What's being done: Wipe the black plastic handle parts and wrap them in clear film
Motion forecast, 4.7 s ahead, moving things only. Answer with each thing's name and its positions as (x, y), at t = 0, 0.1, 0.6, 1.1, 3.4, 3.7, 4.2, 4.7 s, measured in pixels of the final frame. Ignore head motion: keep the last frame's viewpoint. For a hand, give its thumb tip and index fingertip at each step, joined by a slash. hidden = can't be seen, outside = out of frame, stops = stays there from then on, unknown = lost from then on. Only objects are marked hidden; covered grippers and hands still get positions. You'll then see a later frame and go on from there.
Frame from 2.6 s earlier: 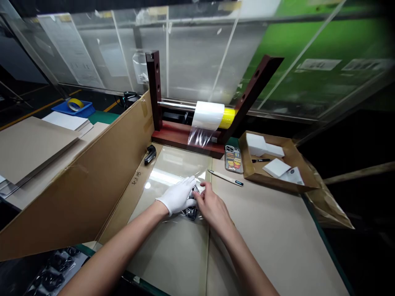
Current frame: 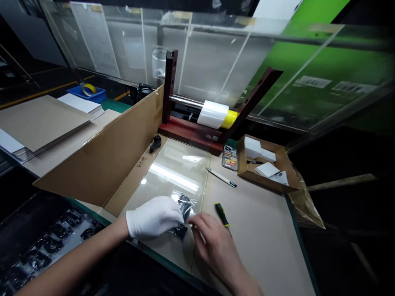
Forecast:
black plastic handle: (156, 142) (156, 142) (156, 142) (156, 142) (156, 142) (156, 142) (157, 141) (182, 199)
sheet of clear film: (184, 210) (182, 213) (174, 209) (178, 212) hidden hidden hidden hidden
sheet of clear film: hidden hidden hidden hidden (196, 144) (193, 164) (185, 197) (186, 192)
right hand: (195, 225)/(187, 220) (188, 246)/(180, 234) (184, 263)/(181, 244) (184, 203)/(187, 196) (188, 164)/(190, 162) (188, 190)/(187, 191) (157, 139)/(157, 138) (179, 197)/(182, 196)

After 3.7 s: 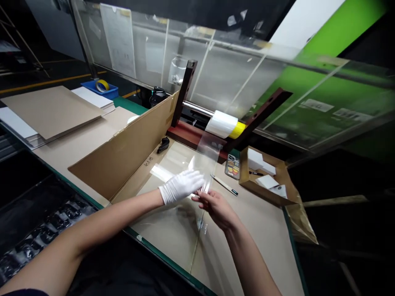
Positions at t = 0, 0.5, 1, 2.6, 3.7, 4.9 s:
black plastic handle: (164, 143) (166, 142) (188, 200) hidden (193, 201) (189, 215)
black plastic handle: hidden hidden (171, 138) (167, 140) (202, 184) (192, 213)
sheet of clear film: (204, 169) (190, 199) (191, 195) hidden (195, 193) (188, 203)
left hand: (203, 187)/(205, 184) (186, 233)/(186, 229) (183, 235)/(191, 225) unknown
right hand: (198, 192)/(195, 193) (168, 141)/(168, 140) (189, 198)/(191, 198) (165, 139)/(168, 139) (199, 181)/(202, 181) (225, 182)/(222, 181)

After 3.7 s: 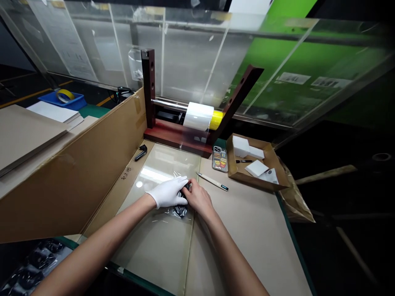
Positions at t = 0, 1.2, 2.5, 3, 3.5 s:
black plastic handle: (180, 209) (175, 229) hidden hidden (172, 216)
black plastic handle: (187, 187) (179, 225) hidden hidden hidden
sheet of clear film: (179, 201) (173, 214) (172, 231) (179, 210) (168, 221)
left hand: (187, 201)/(192, 185) (176, 179)/(179, 162) unknown
right hand: (182, 186)/(187, 185) (210, 181)/(207, 180) (185, 229)/(179, 229) (169, 275)/(169, 252) (176, 218)/(178, 202)

